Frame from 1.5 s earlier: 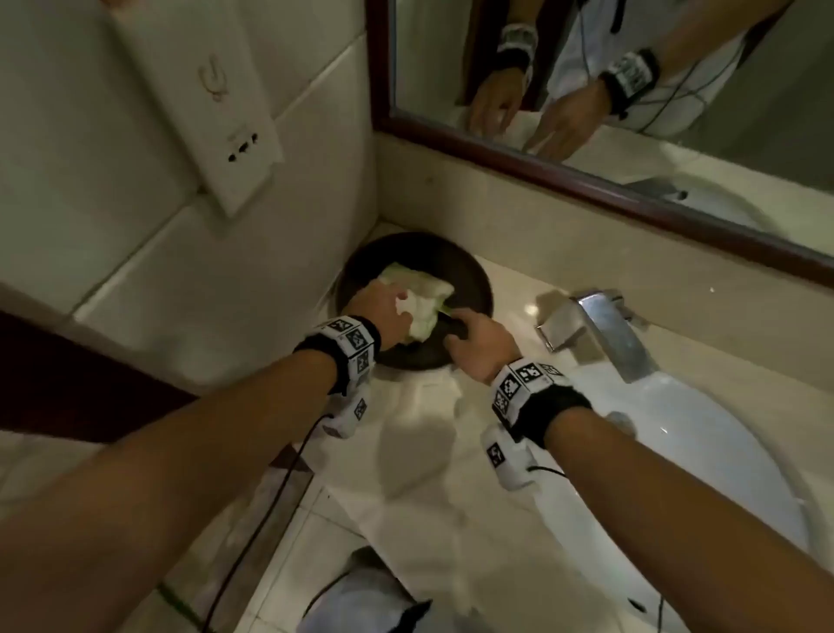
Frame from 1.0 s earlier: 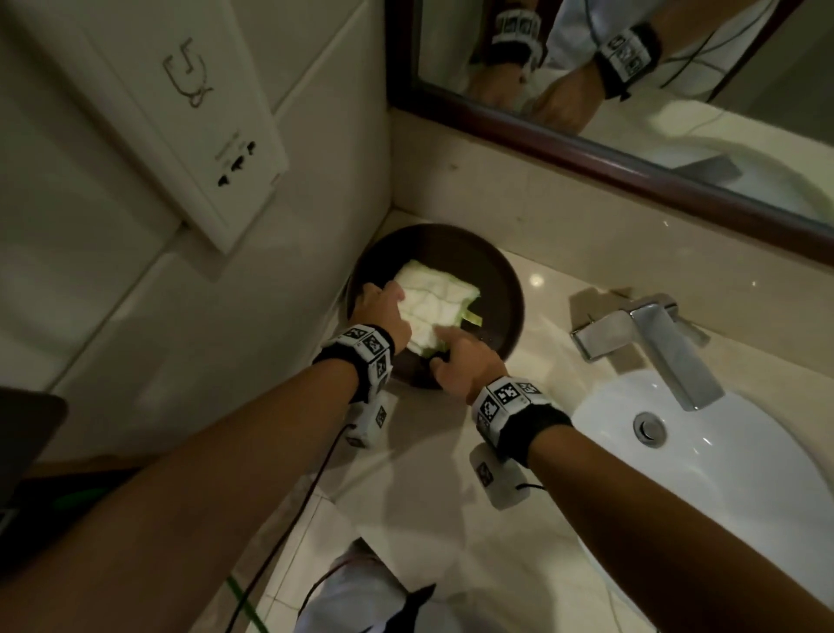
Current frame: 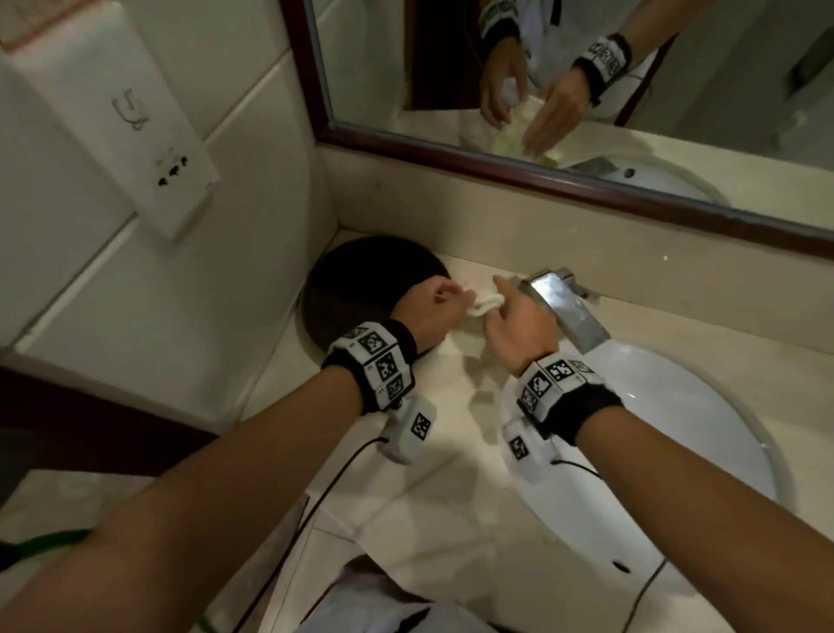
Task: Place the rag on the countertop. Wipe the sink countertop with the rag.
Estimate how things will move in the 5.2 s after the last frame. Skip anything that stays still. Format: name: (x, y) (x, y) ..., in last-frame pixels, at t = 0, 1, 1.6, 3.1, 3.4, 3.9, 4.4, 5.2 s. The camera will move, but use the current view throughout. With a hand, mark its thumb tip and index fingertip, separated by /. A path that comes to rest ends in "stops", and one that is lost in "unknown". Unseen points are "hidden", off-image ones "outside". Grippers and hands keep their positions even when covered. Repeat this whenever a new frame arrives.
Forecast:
white rag with green trim: (485, 304) (478, 359) (465, 426) (444, 395) (345, 416) (300, 407) (466, 433) (326, 441)
left hand: (470, 292)/(463, 294) (396, 398)/(391, 362) (392, 418)/(388, 379) (308, 447)/(314, 413) (272, 461)/(281, 426) (239, 483)/(252, 457) (291, 465)/(307, 429) (266, 453)/(288, 426)
right hand: (494, 303)/(496, 274) (454, 372)/(460, 335) (440, 448)/(443, 405) (416, 416)/(428, 375) (315, 438)/(330, 395) (272, 428)/(285, 386) (441, 451)/(460, 409) (287, 468)/(307, 421)

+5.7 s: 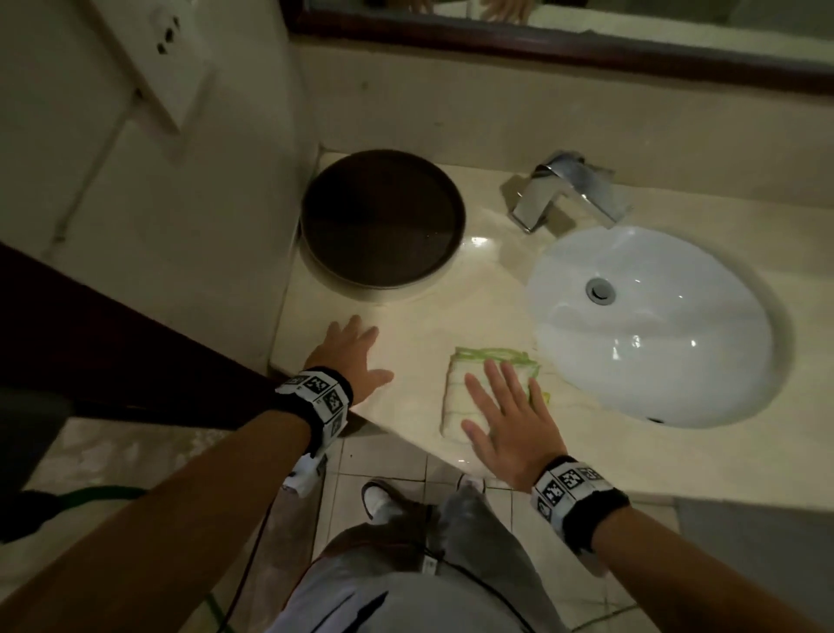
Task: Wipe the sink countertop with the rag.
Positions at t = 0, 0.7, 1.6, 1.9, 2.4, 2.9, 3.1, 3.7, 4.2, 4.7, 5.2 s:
white rag with green trim: (490, 393) (498, 325) (493, 329) (471, 391) (483, 425) (478, 414) (478, 412) (562, 424) (493, 404) (635, 439) (584, 432)
left hand: (391, 371)/(374, 324) (392, 388)/(377, 321) (391, 388)/(375, 321) (392, 389)/(375, 320) (391, 390)/(373, 321) (393, 390)/(375, 321) (391, 390)/(374, 322) (394, 387)/(376, 321) (424, 377)/(421, 333) (519, 440)/(511, 377) (525, 463)/(516, 387)
right hand: (469, 420)/(471, 374) (470, 342)/(485, 305) (464, 344)/(478, 307) (440, 414)/(452, 369) (457, 452)/(467, 408) (441, 436)/(460, 392) (443, 431)/(459, 388) (525, 435)/(553, 398) (449, 424)/(473, 379) (594, 454)/(613, 409) (536, 452)/(558, 405)

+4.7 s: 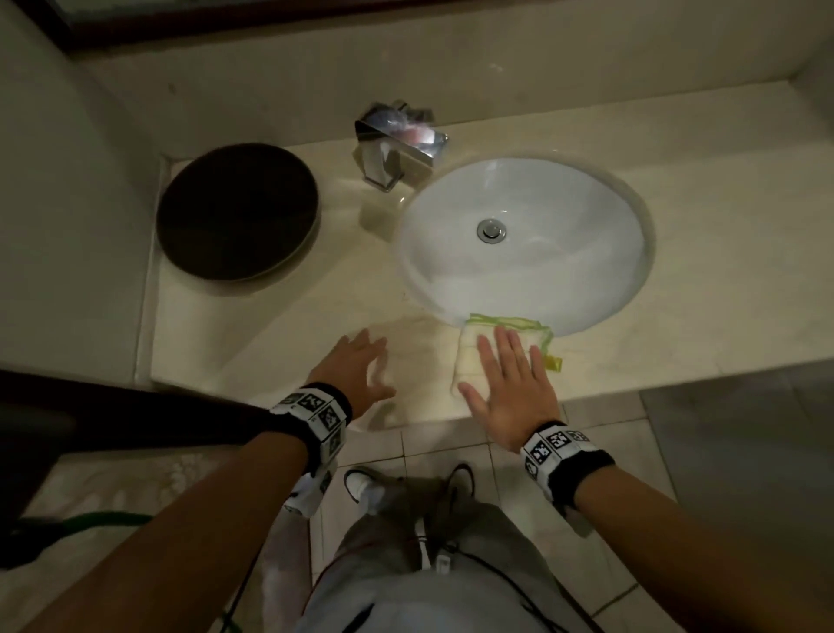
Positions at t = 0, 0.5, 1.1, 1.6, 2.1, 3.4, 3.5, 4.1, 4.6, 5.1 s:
white rag with green trim: (503, 359) (458, 365) (562, 361) (487, 372) (506, 370) (589, 364) (641, 359) (566, 354) (650, 339) (579, 361)
left hand: (395, 388)/(383, 332) (412, 408)/(395, 340) (413, 413)/(396, 340) (414, 414)/(396, 341) (413, 413)/(396, 340) (461, 365)/(458, 330) (497, 377)/(493, 330) (523, 404)/(515, 339) stops
right hand: (464, 382)/(483, 336) (413, 395)/(431, 346) (525, 382)/(538, 337) (441, 399)/(463, 351) (470, 404)/(484, 353) (553, 387)/(567, 343) (599, 378)/(615, 335) (521, 370)/(541, 329) (611, 352)/(626, 312) (535, 381)/(555, 340)

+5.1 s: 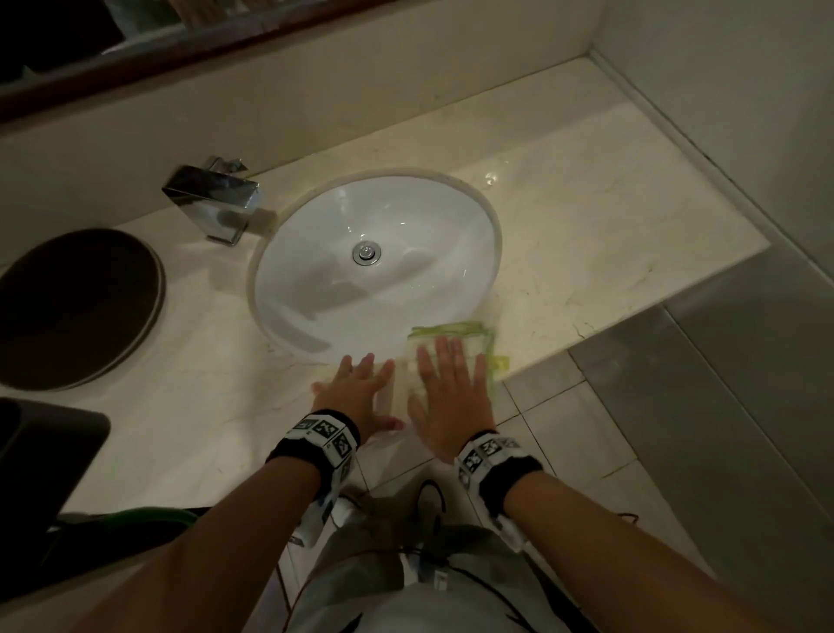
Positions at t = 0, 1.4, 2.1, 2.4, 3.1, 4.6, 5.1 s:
white rag with green trim: (450, 364) (438, 370) (447, 350) (402, 371) (517, 333) (584, 287) (616, 250)
left hand: (404, 420)/(391, 355) (402, 422)/(392, 359) (398, 423)/(386, 343) (363, 419)/(378, 356) (378, 390)/(388, 354) (509, 346)/(493, 299) (505, 349)/(492, 300)
right hand: (411, 397)/(425, 350) (411, 406)/(416, 359) (412, 375)/(423, 333) (376, 406)/(380, 366) (491, 359)/(495, 319) (549, 315)/(550, 281) (585, 271)/(585, 240)

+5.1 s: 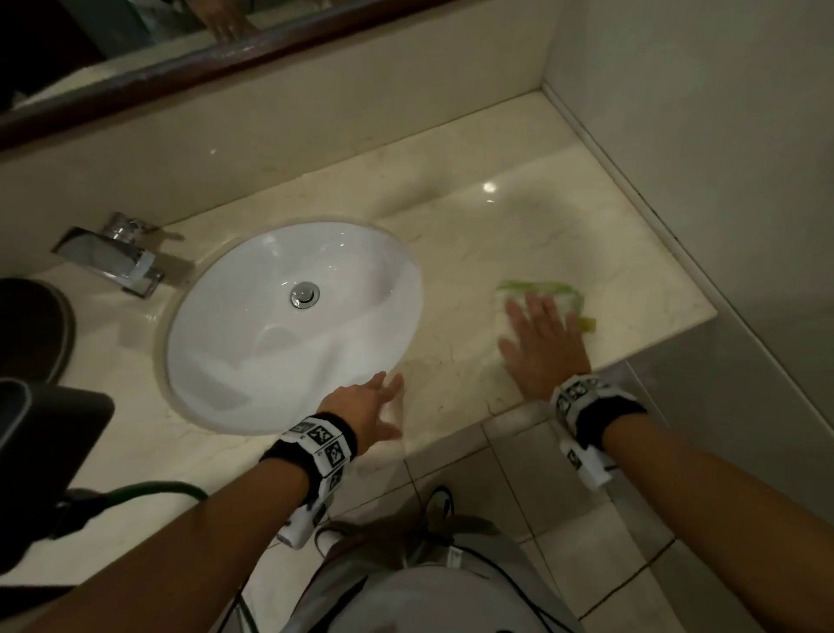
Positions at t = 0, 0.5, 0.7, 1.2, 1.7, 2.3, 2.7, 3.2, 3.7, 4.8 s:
white rag with green trim: (540, 317) (489, 321) (435, 365) (523, 305) (457, 375) (533, 348) (464, 364) (571, 317) (527, 340) (539, 320)
left hand: (405, 427)/(402, 368) (405, 416)/(398, 362) (402, 407)/(389, 360) (402, 412)/(383, 368) (402, 416)/(383, 388) (402, 414)/(384, 374) (403, 411)/(384, 379) (405, 410)/(382, 370) (425, 379)/(409, 341) (482, 388)/(472, 334)
right hand: (504, 339)/(511, 302) (445, 348)/(450, 306) (406, 407)/(398, 362) (492, 327)/(494, 289) (428, 413)/(428, 368) (503, 371)/(510, 331) (431, 404)/(429, 358) (547, 345)/(541, 305) (504, 385)/(492, 342) (513, 361)/(503, 318)

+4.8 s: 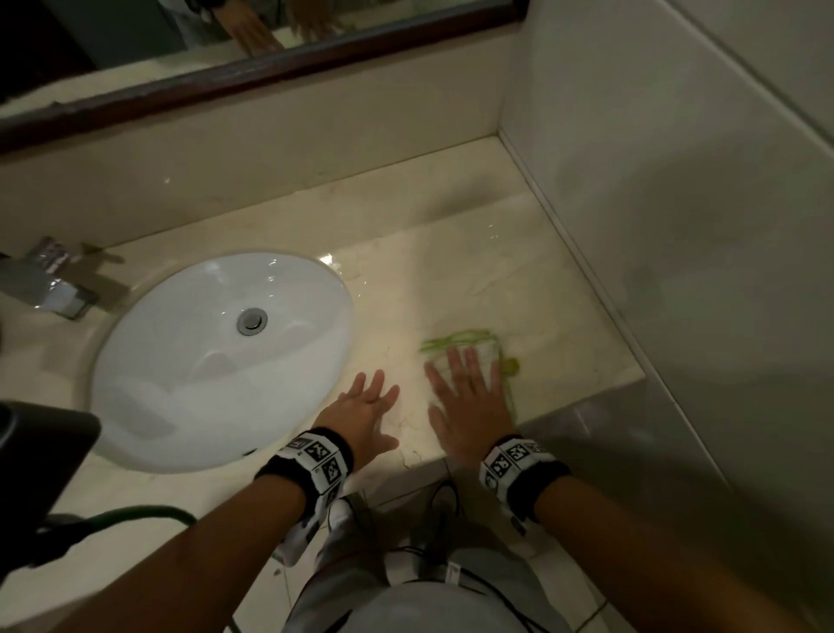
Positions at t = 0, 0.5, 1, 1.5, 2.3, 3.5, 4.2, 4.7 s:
white rag with green trim: (464, 371) (563, 331) (479, 344) (514, 327) (447, 339) (387, 366) (433, 304) (369, 365)
left hand: (398, 438)/(397, 381) (397, 438)/(398, 381) (397, 439)/(397, 381) (396, 437)/(398, 381) (395, 438)/(397, 381) (338, 442)/(332, 392) stops
right hand: (433, 411)/(430, 366) (531, 349)/(534, 312) (442, 373)/(446, 332) (490, 352)/(486, 314) (421, 368)/(418, 329) (359, 404)/(360, 365) (401, 326)/(410, 291) (347, 400)/(344, 360)

